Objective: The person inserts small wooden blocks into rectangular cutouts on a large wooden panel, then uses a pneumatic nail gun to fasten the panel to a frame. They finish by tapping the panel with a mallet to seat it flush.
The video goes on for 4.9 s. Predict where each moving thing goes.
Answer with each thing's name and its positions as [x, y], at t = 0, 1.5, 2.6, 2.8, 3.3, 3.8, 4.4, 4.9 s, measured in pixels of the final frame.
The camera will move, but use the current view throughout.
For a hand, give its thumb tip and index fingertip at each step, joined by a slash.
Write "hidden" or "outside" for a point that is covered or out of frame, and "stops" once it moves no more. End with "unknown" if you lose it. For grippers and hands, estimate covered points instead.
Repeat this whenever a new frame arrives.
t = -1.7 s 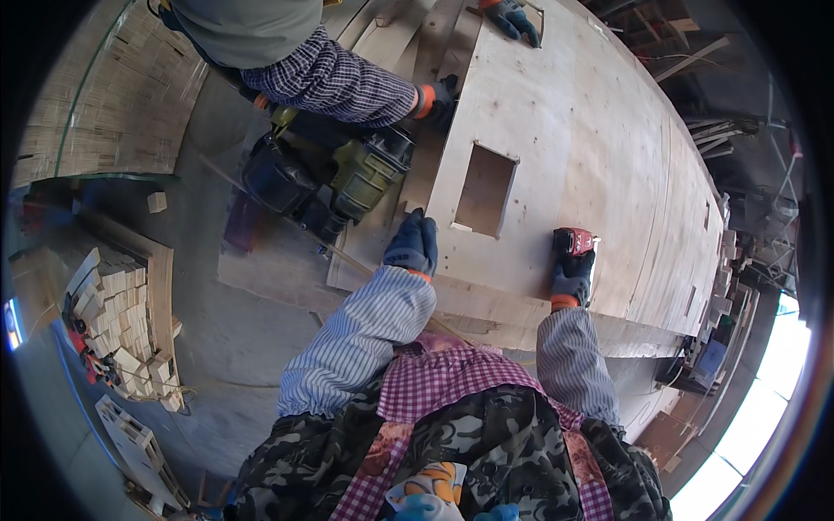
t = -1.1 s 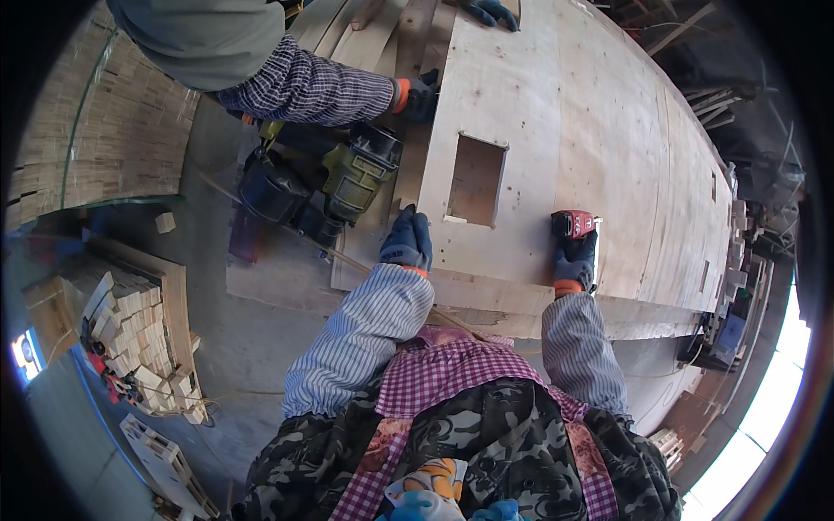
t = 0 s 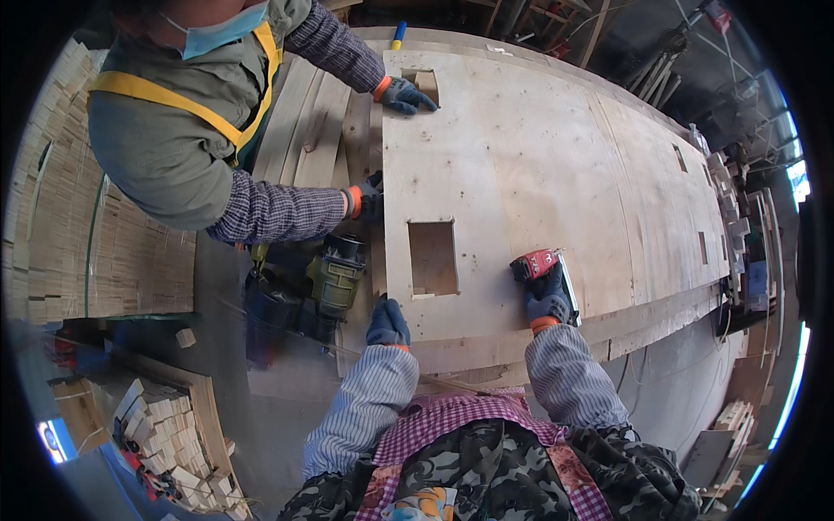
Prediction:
large plywood panel with rectangular cutouts: [554, 182] [520, 157] [486, 174] [481, 174] [483, 175] [489, 168] [501, 171] [499, 169]
left hand: [393, 302]/[389, 298] [390, 272]/[373, 247] [408, 306]/[389, 287] [406, 307]/[387, 286] [402, 309]/[383, 285] stops
right hand: [532, 291]/[564, 262] [395, 260]/[395, 273] [403, 253]/[402, 269] [401, 253]/[399, 269] [398, 255]/[396, 270] [393, 257]/[396, 269] stops

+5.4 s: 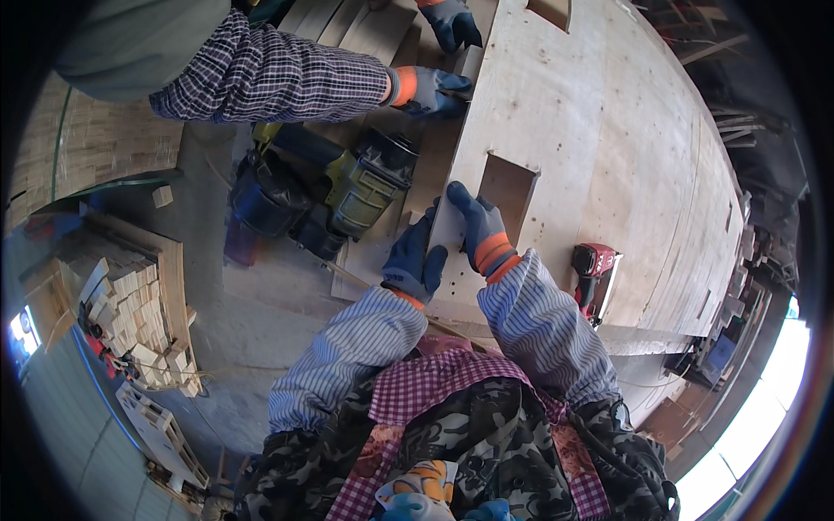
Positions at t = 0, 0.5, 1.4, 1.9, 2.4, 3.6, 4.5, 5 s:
large plywood panel with rectangular cutouts: [622, 156] [621, 155] [621, 157] [623, 155] [646, 177] [625, 152] stops
left hand: [440, 250]/[428, 212] [441, 250]/[429, 213] [441, 249]/[428, 213] [437, 241]/[427, 213] [415, 238]/[408, 212] [439, 239]/[435, 222] [445, 232]/[430, 214] [448, 225]/[428, 214]
right hand: [455, 186]/[450, 194] [455, 187]/[449, 195] [456, 185]/[448, 194] [457, 188]/[454, 189] [457, 212]/[467, 198] [629, 310]/[623, 327] [572, 274]/[578, 262] [483, 278]/[487, 260]

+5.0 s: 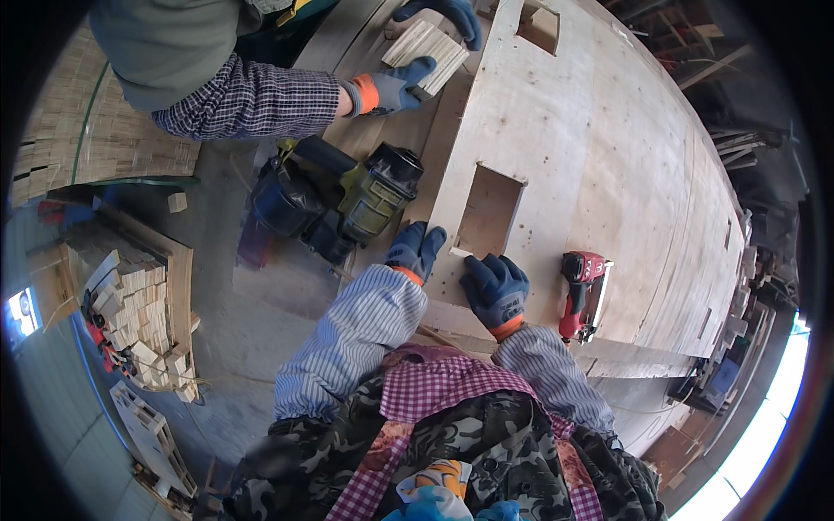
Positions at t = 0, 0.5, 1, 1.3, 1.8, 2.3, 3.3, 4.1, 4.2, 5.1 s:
large plywood panel with rectangular cutouts: [610, 169] [611, 168] [611, 168] [611, 168] [609, 157] [615, 150] [607, 163] stops
small wooden block: [425, 56] [425, 56] [425, 56] [425, 56] [425, 56] [425, 56] [458, 97] [457, 94] [463, 92] [467, 90]
left hand: [441, 233]/[425, 224] [437, 231]/[424, 226] [428, 208]/[418, 183] [432, 126]/[426, 87] [411, 133]/[399, 94] [377, 120]/[368, 103] [471, 92]/[460, 75] [464, 72]/[474, 84] [479, 70]/[490, 85] [478, 84]/[479, 89]
right hand: [470, 279]/[473, 262] [468, 280]/[470, 263] [482, 243]/[486, 222] [483, 124]/[501, 97] [447, 117]/[454, 80] [450, 92]/[459, 69] [444, 195]/[427, 202] stops

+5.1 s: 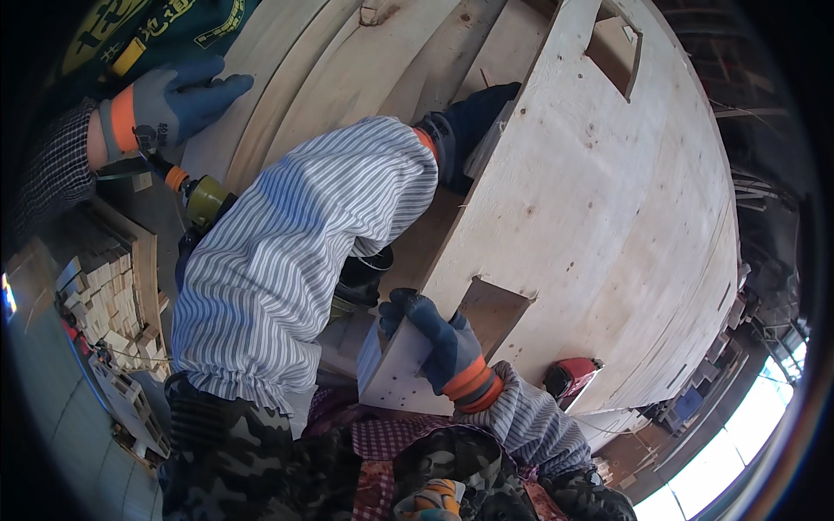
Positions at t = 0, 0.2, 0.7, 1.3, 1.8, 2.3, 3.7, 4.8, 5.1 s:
red pneumatic nail gun: [571, 380] [571, 380] [571, 380] [571, 380] [571, 380] [571, 380] [618, 410] [629, 370] [630, 375]
large plywood panel with rectangular cutouts: [633, 232] [638, 233] [637, 232] [637, 230] [633, 221] [615, 240] stops
small wooden block: [486, 146] [487, 149] [490, 145] hidden hidden [478, 183] hidden hidden hidden
left hand: [504, 126]/[501, 120] [480, 129]/[478, 113] [378, 128]/[395, 102] [359, 128]/[384, 100] [340, 140]/[386, 112] [372, 325]/[399, 297] [386, 405]/[396, 389] [438, 430]/[420, 418] [435, 425]/[428, 408]
right hand: [422, 304]/[397, 298] [416, 305]/[396, 298] [416, 305]/[398, 293] [414, 300]/[405, 286] [410, 287]/[406, 279] [433, 300]/[439, 275] [609, 416]/[609, 414] [628, 370]/[625, 369] [628, 376]/[624, 377]

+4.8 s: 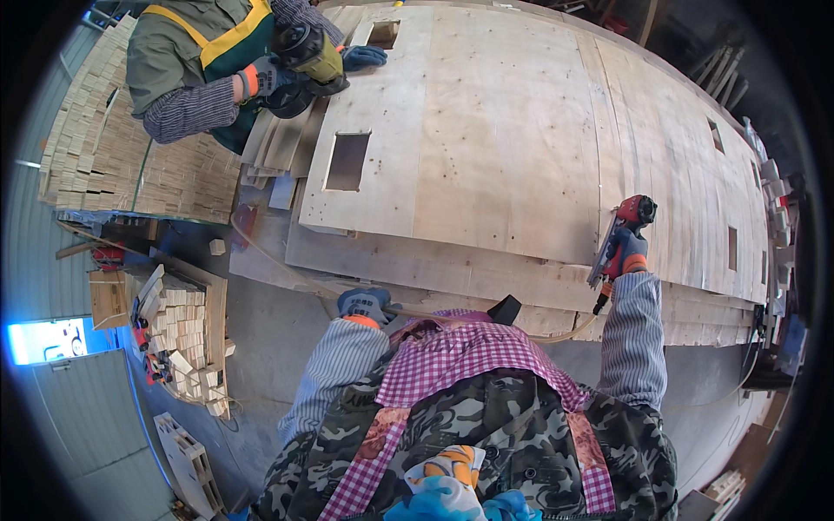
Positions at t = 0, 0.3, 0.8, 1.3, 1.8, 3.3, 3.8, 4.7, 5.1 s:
red pneumatic nail gun: [627, 232] [628, 233] [625, 234] [623, 234] [637, 220] [629, 194] [631, 169] [621, 162] [623, 138]
left hand: [397, 311]/[382, 305] [393, 305]/[387, 291] [397, 305]/[391, 285] [433, 241]/[430, 205] [442, 205]/[415, 167] [459, 149]/[432, 121] [456, 151]/[429, 124] stops
right hand: [618, 226]/[618, 230] [620, 229]/[618, 233] [618, 230]/[617, 229] [614, 228]/[614, 229] [625, 220]/[622, 217] [622, 200]/[618, 199] [623, 166]/[623, 167] [614, 165]/[611, 166] [613, 133]/[609, 134]

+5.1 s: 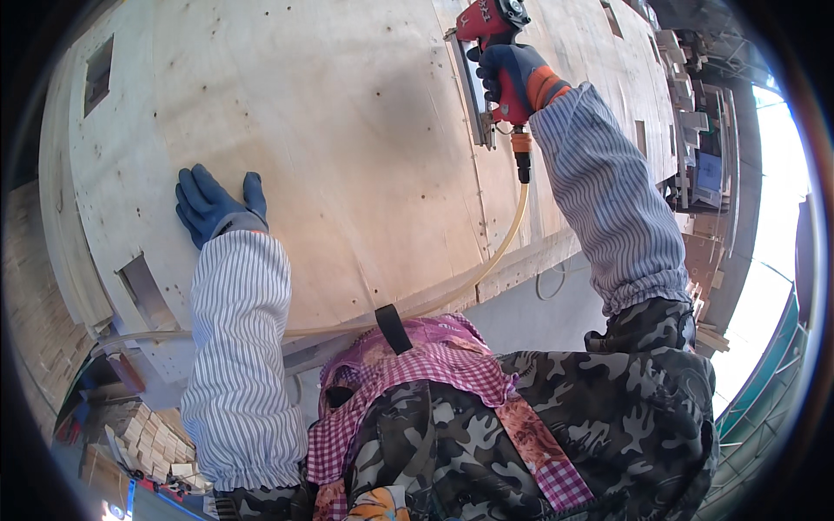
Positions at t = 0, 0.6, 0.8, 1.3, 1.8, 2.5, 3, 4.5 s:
red pneumatic nail gun: [498, 57] [489, 53] [486, 52] [481, 13] [482, 19] outside outside outside
right hand: [482, 56]/[473, 56] [475, 57]/[475, 64] [476, 60]/[470, 61] [465, 11]/[460, 15] [464, 21]/[465, 29] outside outside outside

